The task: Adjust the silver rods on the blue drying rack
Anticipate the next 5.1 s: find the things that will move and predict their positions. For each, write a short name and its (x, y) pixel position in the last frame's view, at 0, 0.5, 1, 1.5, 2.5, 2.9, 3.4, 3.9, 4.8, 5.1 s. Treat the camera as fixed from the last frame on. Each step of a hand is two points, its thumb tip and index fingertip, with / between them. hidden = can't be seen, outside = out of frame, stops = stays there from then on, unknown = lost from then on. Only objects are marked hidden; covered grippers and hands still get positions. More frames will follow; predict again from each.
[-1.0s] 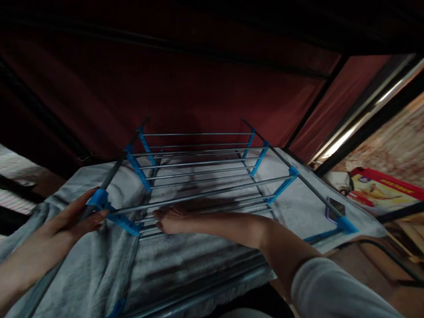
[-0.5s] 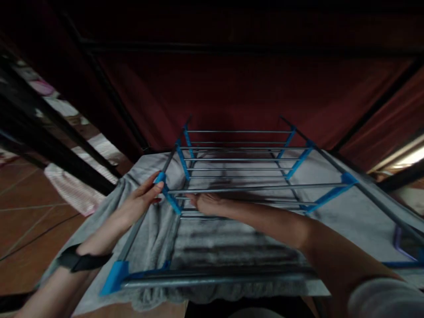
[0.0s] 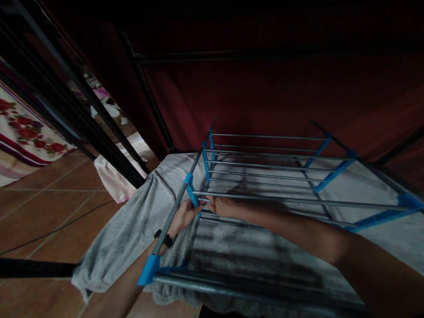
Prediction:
silver metal rod: (278, 200) (278, 200) (278, 200) (278, 200) (278, 200) (278, 200) (278, 200) (284, 197) stops
left hand: (204, 206)/(202, 207) (202, 207)/(205, 204) (201, 207)/(203, 209) (204, 209)/(207, 207) (202, 209)/(202, 200) (202, 208)/(202, 204) (203, 210)/(203, 206) (174, 174)/(182, 177) (198, 172)/(200, 174) (197, 171)/(200, 173)

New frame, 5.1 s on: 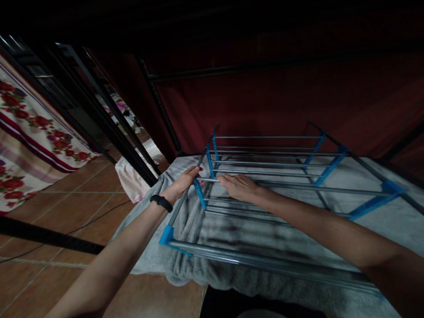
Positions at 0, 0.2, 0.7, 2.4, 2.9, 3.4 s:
right hand: (222, 184)/(220, 184) (222, 184)/(220, 185) (222, 186)/(221, 187) (231, 184)/(234, 183) (230, 184)/(234, 184) (248, 186)/(252, 185)

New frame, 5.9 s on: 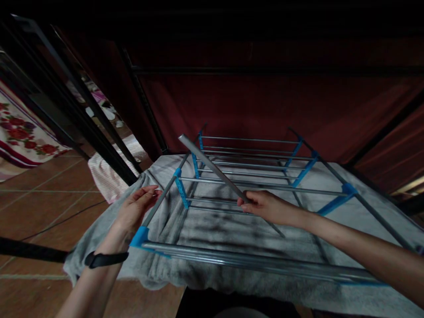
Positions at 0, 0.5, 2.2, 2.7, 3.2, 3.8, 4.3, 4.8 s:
silver metal rod: (235, 189) (222, 211) (248, 216) (248, 213) (247, 212) (242, 211) (244, 216) (253, 218)
left hand: (158, 191)/(157, 188) (162, 189)/(161, 174) unknown
right hand: (243, 207)/(240, 207) (243, 225)/(250, 228) (268, 217)/(264, 216) (271, 213)/(268, 213) (273, 213)/(270, 213) (273, 211)/(267, 210) (273, 218)/(270, 218) (273, 223)/(266, 226)

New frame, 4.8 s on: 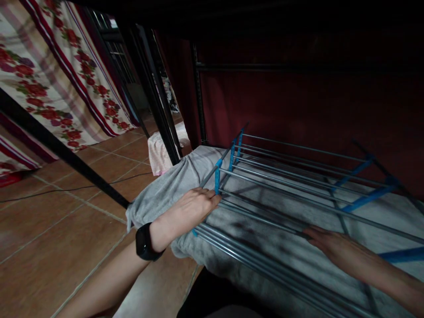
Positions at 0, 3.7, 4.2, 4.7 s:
silver metal rod: (286, 228) (281, 214) (284, 215) (288, 210)
right hand: (312, 241)/(301, 241) (311, 224)/(306, 222) (314, 223)/(305, 222) (306, 219)/(295, 214)

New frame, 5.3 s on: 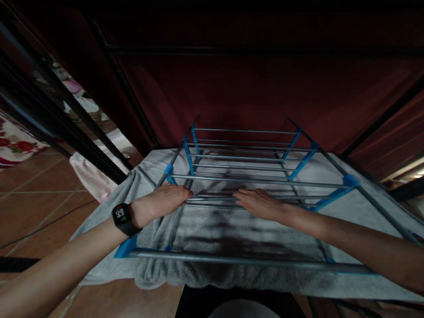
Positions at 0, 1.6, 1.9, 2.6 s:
right hand: (238, 203)/(237, 203) (239, 198)/(233, 197) (238, 198)/(234, 196) (200, 199)/(194, 195)

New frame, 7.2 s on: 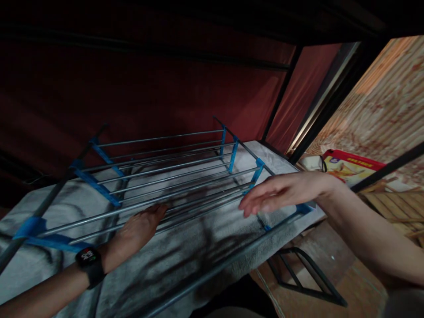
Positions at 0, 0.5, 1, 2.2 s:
left hand: (153, 218)/(169, 211) (154, 217)/(167, 208) (163, 213)/(167, 211) (162, 215)/(169, 209)
right hand: (258, 210)/(246, 205) (265, 177)/(261, 174) (252, 182)/(252, 178) (252, 183)/(252, 179)

